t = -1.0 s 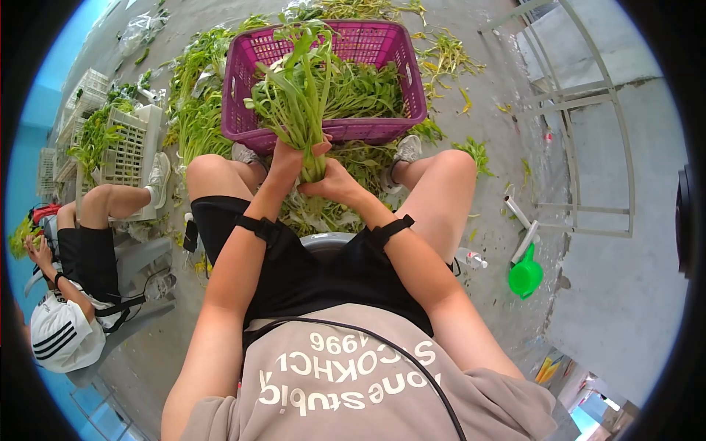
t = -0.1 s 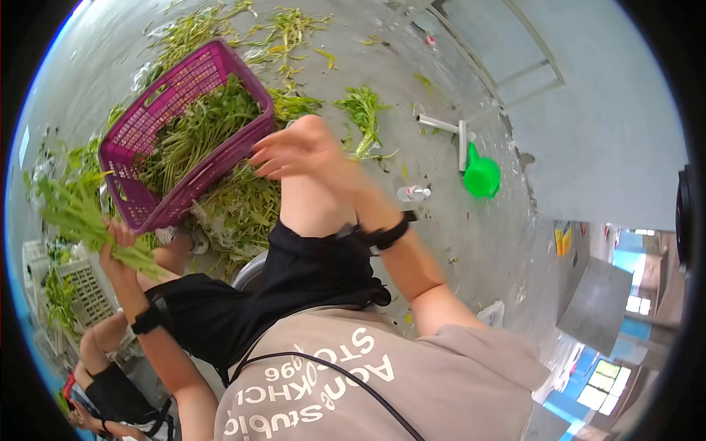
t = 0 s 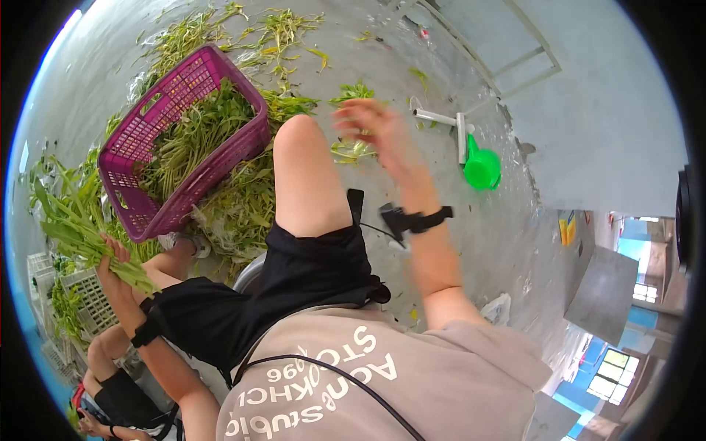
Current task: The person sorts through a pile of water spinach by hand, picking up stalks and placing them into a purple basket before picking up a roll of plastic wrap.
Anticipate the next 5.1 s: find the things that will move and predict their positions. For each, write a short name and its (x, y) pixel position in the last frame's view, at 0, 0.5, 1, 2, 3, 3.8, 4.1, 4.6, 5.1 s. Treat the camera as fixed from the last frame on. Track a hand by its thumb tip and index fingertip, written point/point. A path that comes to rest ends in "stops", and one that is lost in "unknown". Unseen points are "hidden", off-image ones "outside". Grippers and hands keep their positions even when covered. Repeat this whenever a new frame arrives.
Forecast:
bunch of water spinach: (84, 234) (73, 249) (75, 248) (114, 215) (130, 220) (128, 211) (136, 203) (98, 174) (114, 198)
roll of plastic wrap: hidden (411, 249) (402, 259) (375, 195) (179, 247) (204, 224) (211, 210) stops
left hand: (106, 255)/(105, 241) (95, 267)/(98, 274) (100, 262)/(102, 268) (154, 216)/(160, 214) (158, 214)/(159, 205) (164, 213)/(164, 206) (168, 195)/(168, 192) (134, 163)/(134, 164) (152, 184)/(149, 185)
right hand: (358, 109)/(345, 106) (419, 212)/(426, 210) (398, 260)/(403, 263) (431, 182)/(419, 162) (242, 289)/(225, 251) (231, 250)/(231, 234) (234, 232)/(235, 219) (227, 238)/(231, 210) (231, 245)/(235, 210)

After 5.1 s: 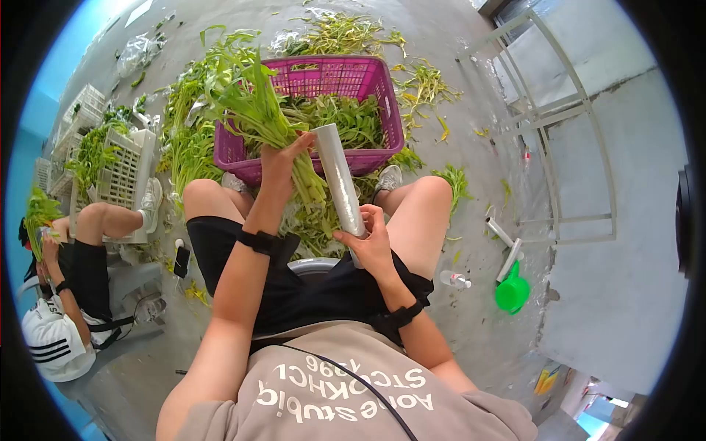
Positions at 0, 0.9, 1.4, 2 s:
bunch of water spinach: (265, 116) (249, 132) (251, 136) (268, 125)
roll of plastic wrap: (343, 194) (332, 197) (331, 205) (348, 212)
left hand: (311, 137)/(305, 135) (293, 147)/(289, 147) (289, 150)/(286, 148) (296, 162)/(293, 155)
right hand: (335, 235)/(357, 210) (332, 238)/(350, 208) (332, 234)/(344, 209) (375, 219)/(357, 208)

